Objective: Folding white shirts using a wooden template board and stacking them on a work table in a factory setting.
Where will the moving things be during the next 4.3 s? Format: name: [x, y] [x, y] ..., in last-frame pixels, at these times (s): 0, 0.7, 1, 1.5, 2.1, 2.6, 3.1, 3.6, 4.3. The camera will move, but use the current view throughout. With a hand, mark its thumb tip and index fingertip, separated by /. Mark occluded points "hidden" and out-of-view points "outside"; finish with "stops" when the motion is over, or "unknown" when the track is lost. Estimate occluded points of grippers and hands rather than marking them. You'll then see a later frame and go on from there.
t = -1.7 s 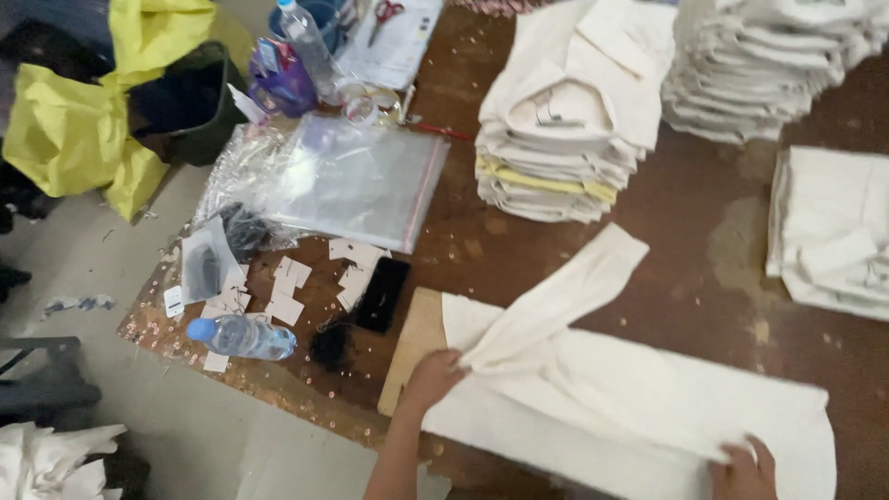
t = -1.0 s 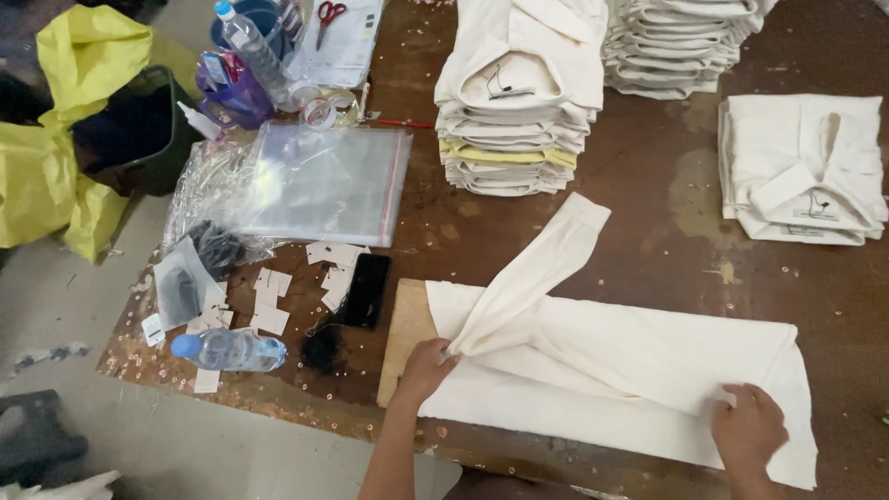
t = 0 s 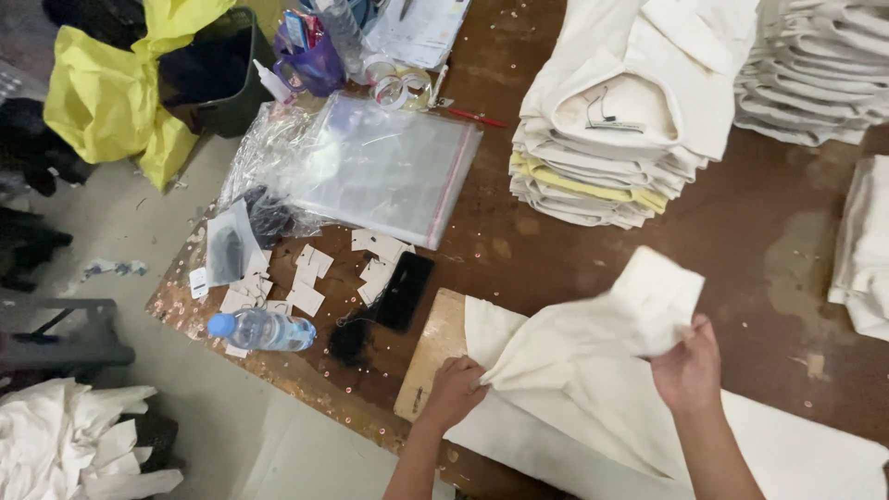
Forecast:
white collared shirt: [639, 417] outside [629, 472] [632, 470] [652, 461] [639, 444] [611, 454] [614, 457] [525, 432]
left hand: [485, 386]/[484, 386] [472, 415]/[478, 400] [460, 432]/[464, 405] [524, 450]/[526, 423] outside/[678, 466] outside outside outside [472, 468]/[481, 446]
right hand: [676, 332]/[677, 310] [591, 324]/[620, 295] [561, 417]/[555, 406] [562, 405]/[571, 385] [866, 495]/outside [840, 474]/[862, 458] [756, 441]/[741, 424] outside [483, 379]/[484, 391]

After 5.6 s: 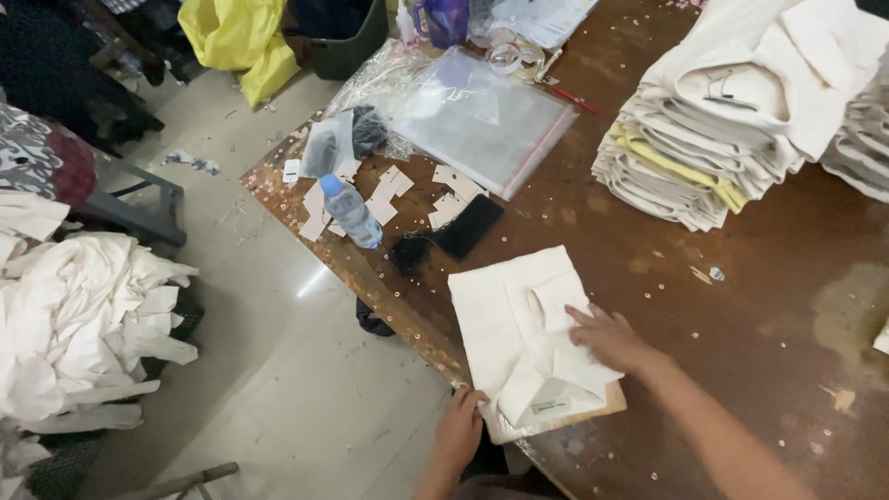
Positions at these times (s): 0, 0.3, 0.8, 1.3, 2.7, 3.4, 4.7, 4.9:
white collared shirt: [528, 340] [530, 345] [543, 339] [539, 340] [549, 242] [550, 244] [556, 333] [575, 361]
wooden template board: [590, 406] [549, 429] [626, 400] [760, 383] [757, 374] stops
paper hang tag: hidden hidden hidden hidden hidden [441, 165] [519, 333] [573, 396]
left hand: [477, 412]/[486, 407] [483, 411]/[485, 401] [545, 431]/[545, 421] [537, 419]/[531, 440] [496, 220]/[492, 193] [455, 179]/[451, 170] [527, 320]/[508, 337] [576, 383]/[570, 395]
right hand: [583, 344]/[579, 338] [599, 389]/[597, 390] [627, 431]/[625, 425] [745, 431]/[766, 427] [489, 256]/[507, 236] [499, 260]/[513, 243] [522, 389]/[527, 372] [561, 422]/[568, 380]

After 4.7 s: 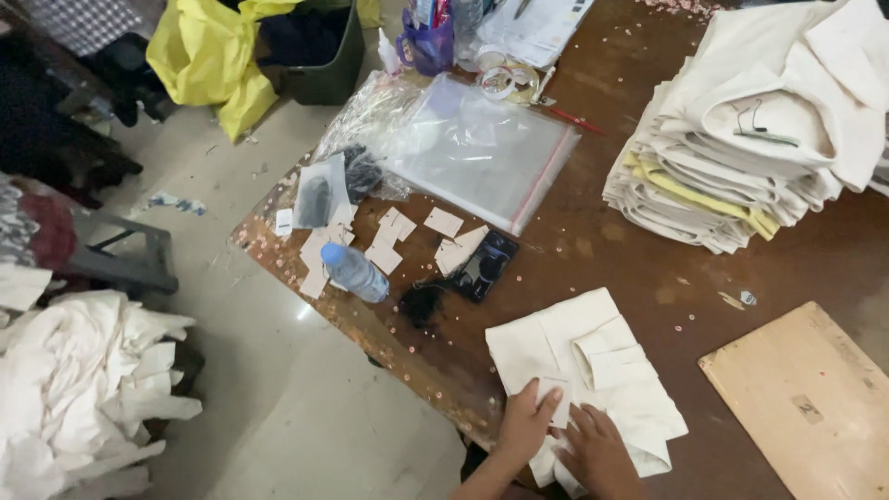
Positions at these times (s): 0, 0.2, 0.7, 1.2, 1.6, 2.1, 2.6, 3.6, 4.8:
white collared shirt: [586, 382] [612, 416] [618, 433] [617, 422] [620, 423] [616, 419] [624, 431] [642, 460] [624, 437]
paper hang tag: [553, 401] [617, 463] outside outside outside outside outside hidden outside
left hand: [560, 387]/[541, 407] [623, 456]/[617, 467] outside outside outside outside outside outside outside
right hand: [557, 447]/[560, 429] [606, 489]/[607, 438] [729, 485]/[721, 486] outside outside outside outside outside [662, 495]/[662, 489]

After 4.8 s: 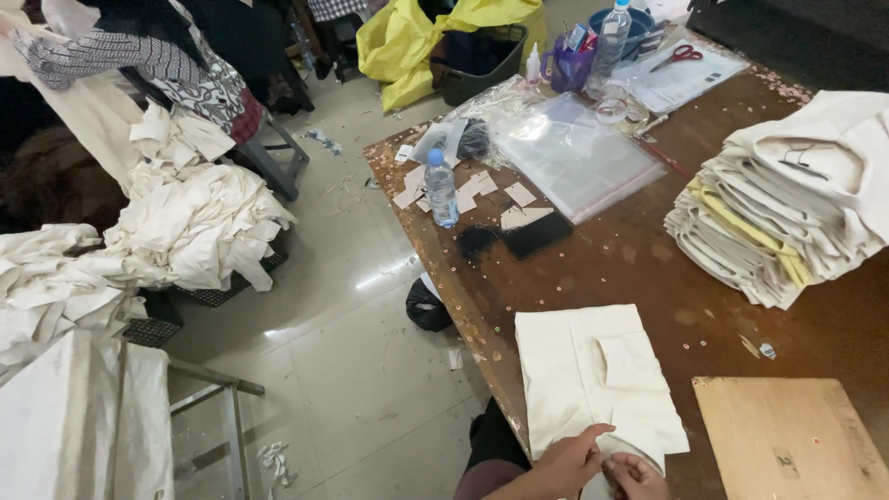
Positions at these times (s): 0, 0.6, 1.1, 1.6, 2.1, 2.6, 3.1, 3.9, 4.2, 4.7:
white collared shirt: [594, 385] [596, 382] [597, 382] [597, 383] [595, 381] [597, 384] [598, 382] [596, 331] [603, 348] [618, 452]
paper hang tag: [597, 486] [597, 485] [596, 480] [604, 480] [613, 480] [616, 462] [595, 464] hidden hidden hidden
left hand: [599, 455]/[614, 429] [599, 452]/[615, 433] [605, 453]/[611, 430] [617, 460]/[622, 450] [579, 457]/[589, 430] [585, 442]/[599, 426] [587, 479]/[601, 436] [550, 407]/[571, 382] [561, 424]/[572, 397] [570, 455]/[538, 430]

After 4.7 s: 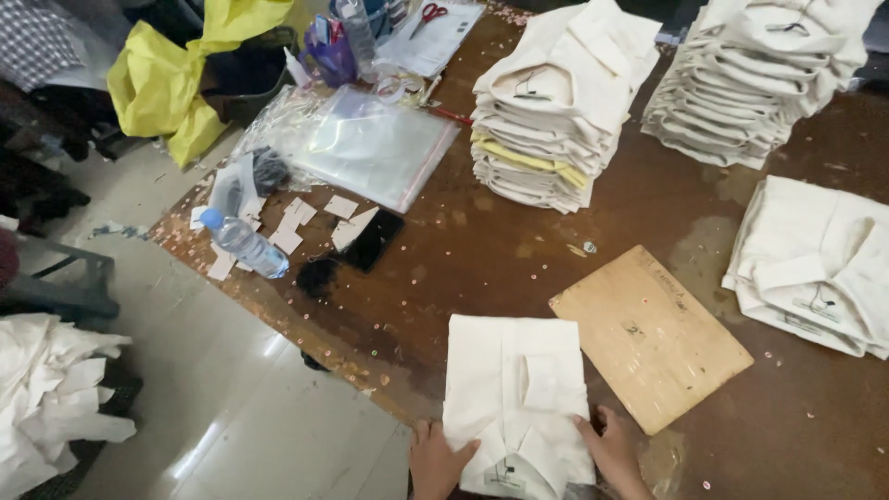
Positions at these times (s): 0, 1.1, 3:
white collared shirt: [517, 403] [670, 200] [670, 200]
left hand: [476, 436]/[443, 428] [576, 299]/[568, 268] outside
right hand: [573, 414]/[589, 409] [662, 292]/[688, 271] unknown

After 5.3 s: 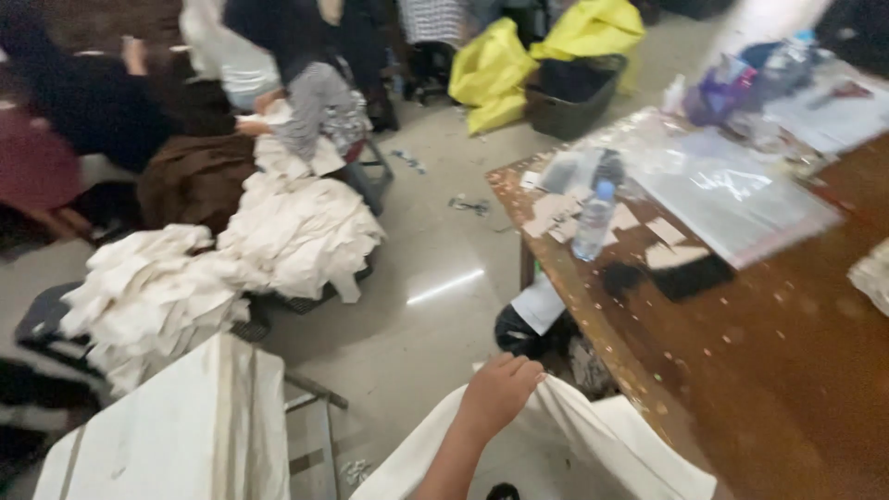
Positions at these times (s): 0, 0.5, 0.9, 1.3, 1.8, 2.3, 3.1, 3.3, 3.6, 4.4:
wooden template board: hidden outside outside outside outside outside outside outside outside [740, 397]
white long-sleeved shirt: [569, 444] [700, 488] outside outside [884, 488] outside outside outside outside outside
left hand: [542, 376]/[537, 379] [679, 457]/[668, 453] outside [639, 399]/[630, 406] [768, 405]/[792, 389] [837, 375]/[856, 354] outside outside outside [677, 313]/[673, 317]

